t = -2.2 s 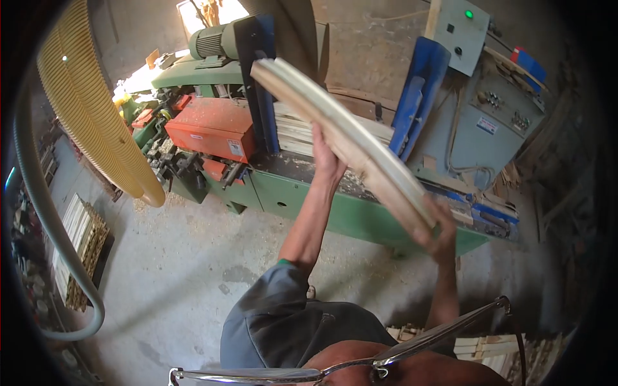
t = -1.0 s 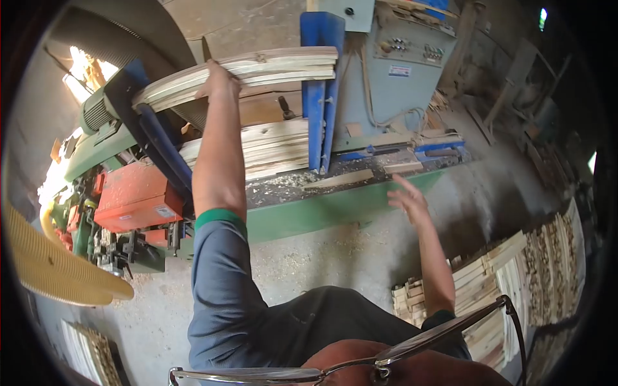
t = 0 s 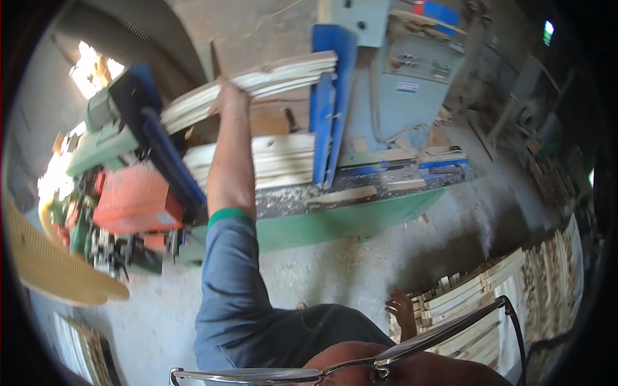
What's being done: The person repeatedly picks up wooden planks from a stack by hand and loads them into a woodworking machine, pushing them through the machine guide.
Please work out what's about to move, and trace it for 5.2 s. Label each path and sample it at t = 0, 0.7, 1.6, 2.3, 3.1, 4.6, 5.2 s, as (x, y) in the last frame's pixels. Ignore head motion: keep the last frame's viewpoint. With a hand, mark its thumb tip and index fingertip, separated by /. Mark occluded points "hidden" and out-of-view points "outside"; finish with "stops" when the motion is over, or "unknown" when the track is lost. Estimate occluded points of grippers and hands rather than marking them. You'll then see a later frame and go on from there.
bundle of pale wooden planks: (246, 85) (243, 134) (251, 136) (251, 136) hidden hidden hidden
bundle of wooden planks with bark edges: hidden hidden hidden hidden (515, 277) (517, 274) (526, 291)
left hand: (216, 79)/(217, 107) (250, 138)/(234, 120) (242, 138)/(228, 123) (363, 319)/(359, 316) (460, 309)/(466, 297) (468, 319)/(472, 305) (468, 319)/(473, 305)
right hand: (398, 296)/(395, 291) (365, 312)/(367, 308) (358, 325)/(363, 320) (388, 364)/(392, 362) (442, 355)/(441, 352) (510, 272)/(507, 278) (515, 302)/(510, 297)

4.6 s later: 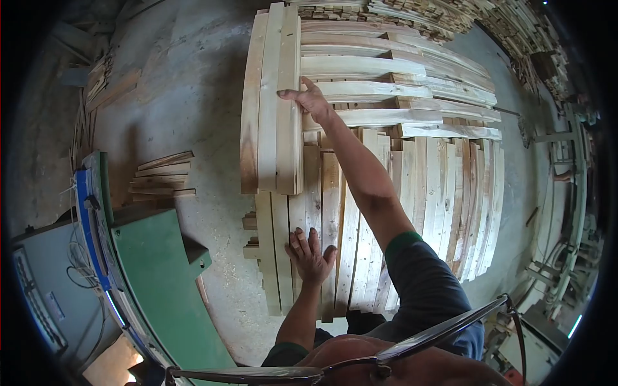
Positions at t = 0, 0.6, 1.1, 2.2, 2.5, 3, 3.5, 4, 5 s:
bundle of wooden planks with bark edges: (287, 96) (357, 173) (313, 381) outside outside outside outside outside hidden
left hand: (335, 249)/(311, 232) (334, 250)/(312, 232) (288, 320)/(288, 286) outside outside outside outside unknown
right hand: (280, 93)/(303, 80) (373, 143)/(347, 142) (351, 327)/(322, 309) outside outside outside outside outside outside

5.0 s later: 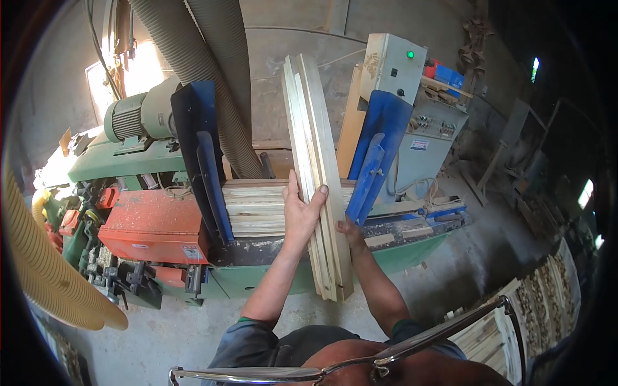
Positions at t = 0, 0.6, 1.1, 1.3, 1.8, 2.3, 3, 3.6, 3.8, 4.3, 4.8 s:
bundle of wooden planks with bark edges: (317, 176) (300, 212) (314, 235) (315, 237) (311, 235) (310, 230) (318, 240) (322, 241) (319, 242) (314, 246) (316, 241)
left hand: (324, 187)/(291, 173) (271, 205)/(294, 191) (273, 213)/(302, 198) (271, 213)/(298, 199) (272, 211)/(299, 201) (275, 213)/(296, 205) (279, 214)/(303, 204) (280, 217)/(303, 208) (279, 217)/(303, 205) (276, 219)/(303, 207) (278, 217)/(296, 208)
right hand: (335, 224)/(326, 207) (313, 253)/(326, 213) (330, 264)/(329, 229) (330, 258)/(327, 230) (322, 258)/(326, 222) (317, 253)/(307, 229) (325, 236)/(314, 224) (324, 234)/(318, 225) (342, 221)/(332, 212) (344, 219)/(330, 222) (326, 233)/(317, 225)

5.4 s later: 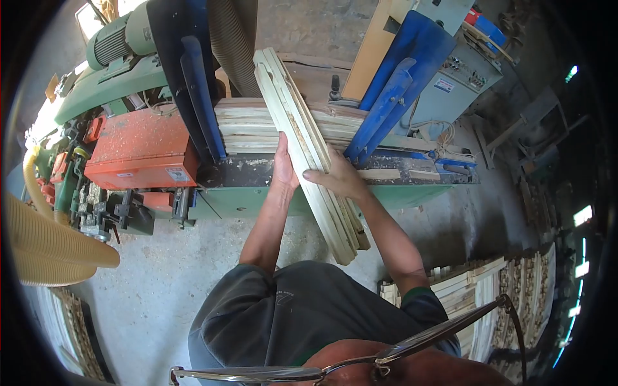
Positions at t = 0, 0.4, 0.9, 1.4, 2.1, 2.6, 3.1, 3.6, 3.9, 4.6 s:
bundle of wooden planks with bark edges: (311, 154) (329, 83) outside (308, 13) (306, 29) (297, 81) (294, 99) stops
left hand: (280, 132)/(306, 126) (337, 79)/(330, 56) (326, 47)/outside (236, 241)/(237, 232) (250, 236)/(249, 228) (255, 248)/(261, 245) (279, 134)/(278, 112) (289, 102)/(289, 80) (289, 106)/(288, 81) (284, 116)/(281, 86)
right hand: (310, 172)/(317, 147) (321, 120)/(324, 77) outside outside (303, 7)/(310, 33) (288, 69)/(293, 80) (329, 225)/(327, 223) (346, 288)/(351, 288) (340, 297)/(345, 296) (340, 296)/(345, 294)

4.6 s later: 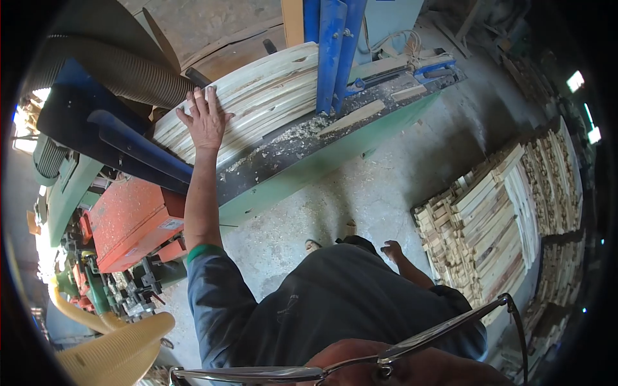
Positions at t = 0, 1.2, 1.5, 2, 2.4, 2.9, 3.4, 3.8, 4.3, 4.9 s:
left hand: (231, 114)/(210, 88) (234, 120)/(213, 89) (231, 121)/(212, 91) (230, 117)/(211, 92) (229, 116)/(212, 93) (259, 117)/(232, 100) (408, 250)/(400, 239) (450, 217)/(446, 214) (476, 170)/(471, 174) (508, 156)/(506, 160)
right hand: (379, 249)/(383, 244) (379, 241)/(382, 234) (382, 248)/(386, 239) (383, 253)/(387, 247) (382, 251)/(386, 248) (393, 261)/(396, 257) (430, 277)/(433, 275) (444, 281)/(444, 282) (480, 208)/(487, 213) (483, 195)/(490, 201)

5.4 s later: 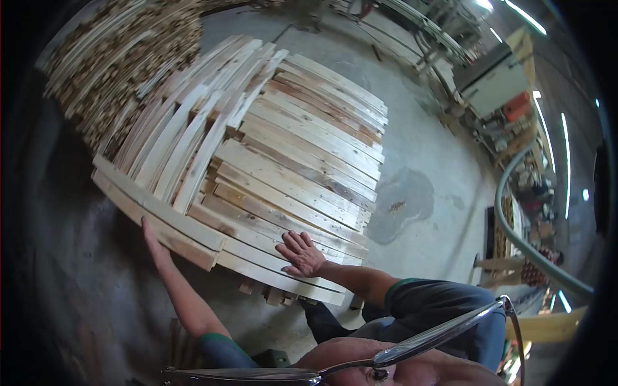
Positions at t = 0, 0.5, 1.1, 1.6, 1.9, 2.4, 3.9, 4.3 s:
bundle of smooth pale wooden planks: (154, 214) (214, 297) outside outside outside outside hidden hidden
left hand: (141, 220)/(150, 212) (211, 320)/(215, 303) (399, 381)/(381, 376) outside outside outside unknown
right hand: (286, 268)/(280, 245) (290, 269)/(282, 245) (438, 347)/(407, 354) (467, 356)/(448, 373) (487, 370)/(477, 375) (500, 363)/outside (452, 376)/outside (436, 357)/(420, 363)

